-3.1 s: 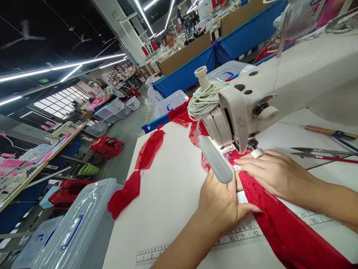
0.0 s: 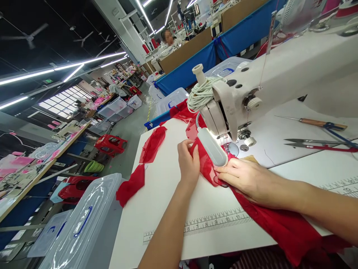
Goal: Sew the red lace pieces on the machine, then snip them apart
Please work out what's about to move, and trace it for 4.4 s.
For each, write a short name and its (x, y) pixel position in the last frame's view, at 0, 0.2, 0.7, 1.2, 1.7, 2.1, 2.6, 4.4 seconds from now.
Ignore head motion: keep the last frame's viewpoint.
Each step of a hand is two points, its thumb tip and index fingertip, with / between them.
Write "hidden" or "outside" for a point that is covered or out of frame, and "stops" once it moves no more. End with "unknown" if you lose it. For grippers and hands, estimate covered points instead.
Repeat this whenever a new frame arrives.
red lace and mesh piece: (268, 214) (270, 215) (262, 206) (269, 199) (264, 199) (262, 205) (255, 208) (238, 205)
left hand: (196, 149)/(195, 146) (208, 157)/(207, 154) (210, 161)/(210, 165) (222, 177)/(218, 183) (267, 203)/(262, 208) (259, 203)/(254, 216) (278, 223)/(254, 207) (205, 179)/(218, 180)

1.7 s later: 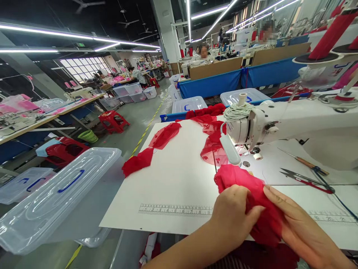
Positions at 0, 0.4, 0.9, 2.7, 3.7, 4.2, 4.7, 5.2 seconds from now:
red lace and mesh piece: (255, 200) (253, 202) (247, 202) (241, 189) (245, 200) (244, 193) (251, 206) (251, 210)
left hand: (256, 203)/(251, 206) (250, 202)/(244, 209) (264, 209)/(246, 203) (220, 168)/(231, 170) (242, 194)/(246, 198) (234, 193)/(240, 190) (234, 198)/(232, 190) (241, 176)/(235, 180)
right hand: (259, 188)/(253, 179) (257, 192)/(246, 179) (254, 194)/(251, 190) unknown

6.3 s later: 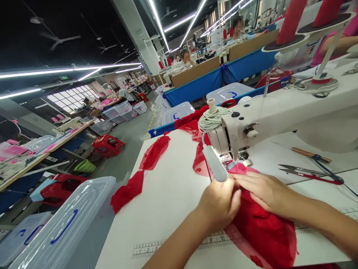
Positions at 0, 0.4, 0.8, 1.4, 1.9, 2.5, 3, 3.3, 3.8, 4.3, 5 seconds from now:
red lace and mesh piece: (259, 223) (257, 216) (257, 215) (256, 215) (256, 215) (255, 209) (256, 210) (256, 210) (253, 201) (253, 199) (250, 197)
left hand: (233, 188)/(235, 191) (235, 193)/(231, 176) (237, 196)/(231, 176) (237, 195)/(230, 174) (241, 198)/(232, 174) (248, 208)/(232, 176) (246, 208)/(235, 183) (251, 217)/(235, 181) (246, 207)/(233, 177) (244, 204)/(234, 193) (249, 215)/(236, 182)
right hand: (249, 189)/(230, 186) (249, 186)/(231, 181) (249, 184)/(231, 177) (244, 184)/(231, 176) (242, 182)/(230, 174) (241, 181)/(231, 178) (253, 182)/(239, 183) (252, 181)/(238, 182) (249, 175)/(240, 180) (249, 181)/(234, 182) (260, 180)/(246, 187)

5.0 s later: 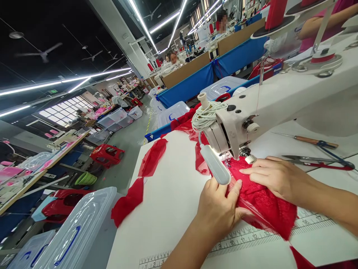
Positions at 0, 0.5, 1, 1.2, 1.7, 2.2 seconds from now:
red lace and mesh piece: (258, 195) (254, 191) (252, 189) (251, 189) (253, 191) (250, 190)
left hand: (259, 216)/(241, 180) (257, 212)/(237, 176) (252, 207)/(235, 174) (250, 205)/(234, 173) (258, 214)/(243, 203) (232, 196)/(236, 202)
right hand: (266, 175)/(252, 184) (259, 172)/(251, 182) (252, 170)/(246, 176) (252, 170)/(245, 174) (256, 179)/(244, 185) (267, 201)/(247, 188)

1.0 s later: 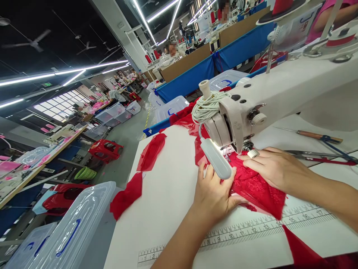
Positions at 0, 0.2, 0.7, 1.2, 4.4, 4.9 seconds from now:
red lace and mesh piece: (252, 184) (252, 183) (253, 185) (250, 184) (247, 178) (245, 175)
left hand: (252, 202)/(235, 168) (250, 199)/(234, 168) (258, 208)/(242, 197) (232, 190)/(236, 196) (262, 215)/(239, 172) (255, 198)/(235, 169)
right hand: (252, 165)/(246, 171) (252, 164)/(245, 169) (257, 174)/(244, 179) (267, 196)/(247, 182) unknown

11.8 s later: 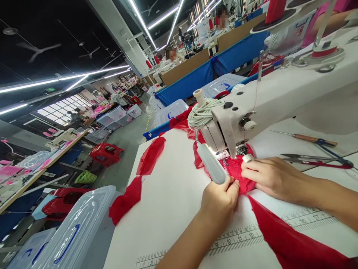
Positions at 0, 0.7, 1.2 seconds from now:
left hand: (234, 187)/(238, 186) (263, 226)/(240, 182) (258, 217)/(237, 177)

